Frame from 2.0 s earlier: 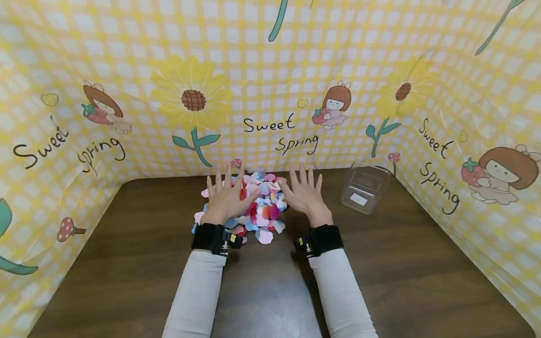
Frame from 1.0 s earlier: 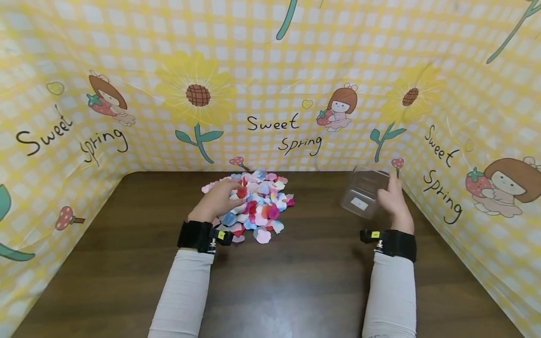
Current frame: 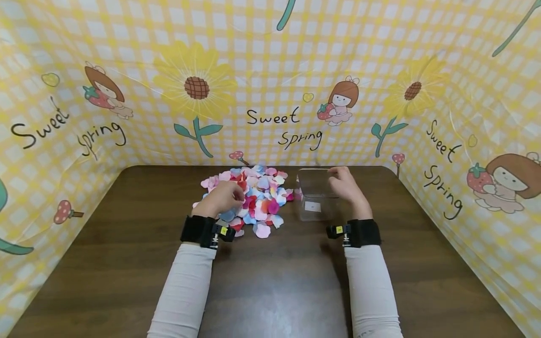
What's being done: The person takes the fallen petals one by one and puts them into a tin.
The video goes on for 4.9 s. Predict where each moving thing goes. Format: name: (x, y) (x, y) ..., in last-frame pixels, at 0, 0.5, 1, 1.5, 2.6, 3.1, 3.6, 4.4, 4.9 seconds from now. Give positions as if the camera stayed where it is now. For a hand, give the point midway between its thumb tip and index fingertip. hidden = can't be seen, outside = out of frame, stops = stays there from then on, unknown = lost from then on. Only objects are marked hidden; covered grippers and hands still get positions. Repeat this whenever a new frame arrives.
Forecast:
pale pink petal: (243, 199) (254, 182) (310, 189) (300, 208) stops
red petal: hidden hidden hidden hidden (241, 180) (238, 178) (236, 174) (254, 157) (305, 178)
left hand: (236, 202) (247, 182) (302, 190) (248, 173) (234, 184) (230, 173) (226, 168) (247, 160) (292, 180)

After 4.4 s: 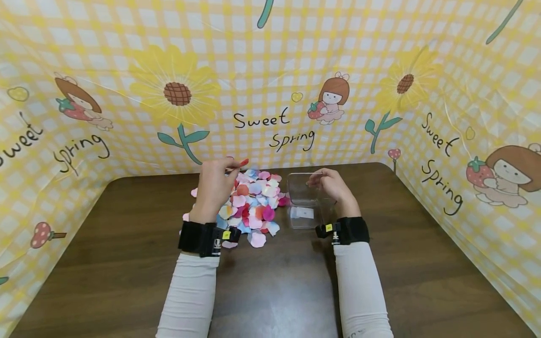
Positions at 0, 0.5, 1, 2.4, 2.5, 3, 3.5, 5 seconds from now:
red petal: (243, 162) (299, 180) (317, 214) stops
pink petal: hidden hidden hidden (239, 178) (241, 173) (290, 178) (308, 216) (308, 216)
left hand: (235, 166) (284, 184) (253, 176) (231, 179) (233, 173) (279, 178) (252, 175) (225, 187)

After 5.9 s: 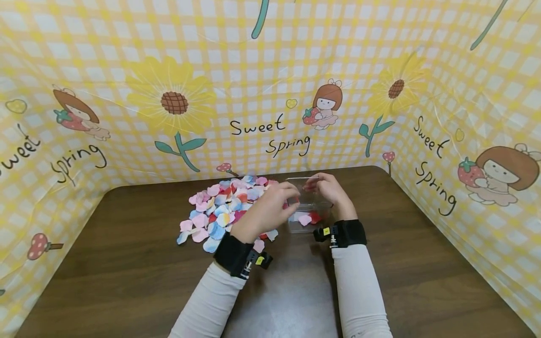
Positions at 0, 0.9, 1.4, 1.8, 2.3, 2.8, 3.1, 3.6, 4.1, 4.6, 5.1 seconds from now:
coral red petal: (295, 202) (297, 225) (297, 225) (297, 225) (297, 225) hidden hidden hidden hidden hidden hidden
blue and white petal: hidden hidden (236, 206) (239, 197) (279, 187) (298, 225) stops
blue and white petal: hidden hidden hidden hidden hidden hidden hidden hidden (225, 211) (234, 200) (284, 186)
left hand: (291, 201) (229, 192) (228, 202) (231, 193) (268, 186) (276, 192) (249, 181) (216, 198) (218, 210) (225, 197) (273, 188)

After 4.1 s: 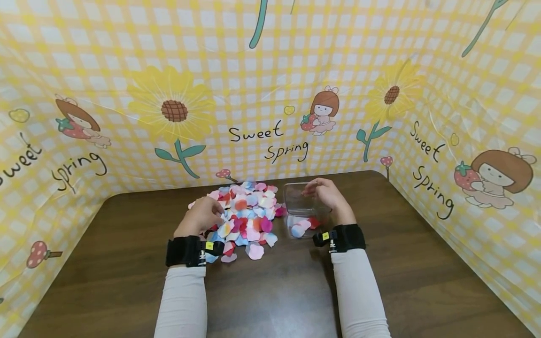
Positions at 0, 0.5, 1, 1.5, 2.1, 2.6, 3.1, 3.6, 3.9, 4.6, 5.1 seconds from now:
blue and white petal: (225, 217) (233, 206) (283, 191) (294, 207) (291, 225) stops
pale blue petal: hidden hidden hidden hidden hidden hidden hidden (232, 197) (248, 186) (297, 229) (297, 229)
left hand: (217, 216) (225, 202) (271, 193) (280, 199) (236, 201) (240, 213) (233, 208) (223, 199) (239, 186) (267, 194) (247, 207)

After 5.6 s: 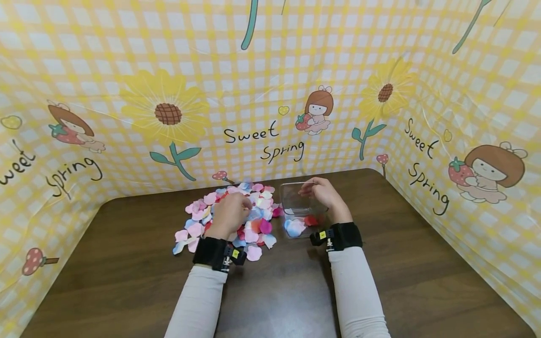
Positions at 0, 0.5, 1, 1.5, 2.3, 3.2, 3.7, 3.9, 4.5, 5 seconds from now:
light blue petal: (252, 209) (276, 189) (291, 220) (291, 220) (291, 220) (291, 220) hidden hidden hidden hidden
light blue petal: hidden hidden hidden (252, 215) (250, 216) (269, 185) (291, 228) stops
blue and lilac petal: hidden hidden hidden hidden hidden hidden hidden hidden (255, 215) (251, 197)
left hand: (243, 209) (264, 195) (269, 198) (238, 205) (237, 214) (254, 186) (260, 198) (245, 204) (248, 219) (241, 197)

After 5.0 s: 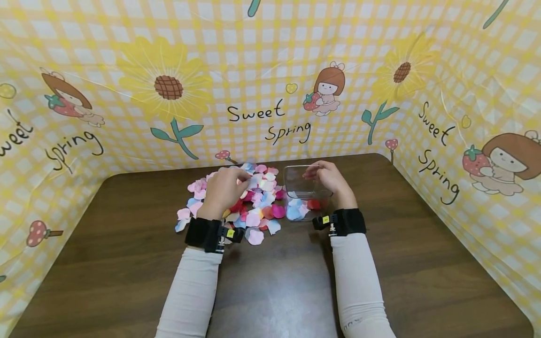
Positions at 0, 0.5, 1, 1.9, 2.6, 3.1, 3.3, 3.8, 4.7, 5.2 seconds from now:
blue and lilac petal: (254, 180) (298, 183) (307, 204) stops
pale blue and white petal: hidden hidden hidden hidden (220, 193) (251, 172) (285, 176) (296, 208) stops
left hand: (244, 180) (284, 186) (249, 173) (215, 189) (212, 188) (241, 169) (274, 174) (253, 175) (216, 198) (213, 188)

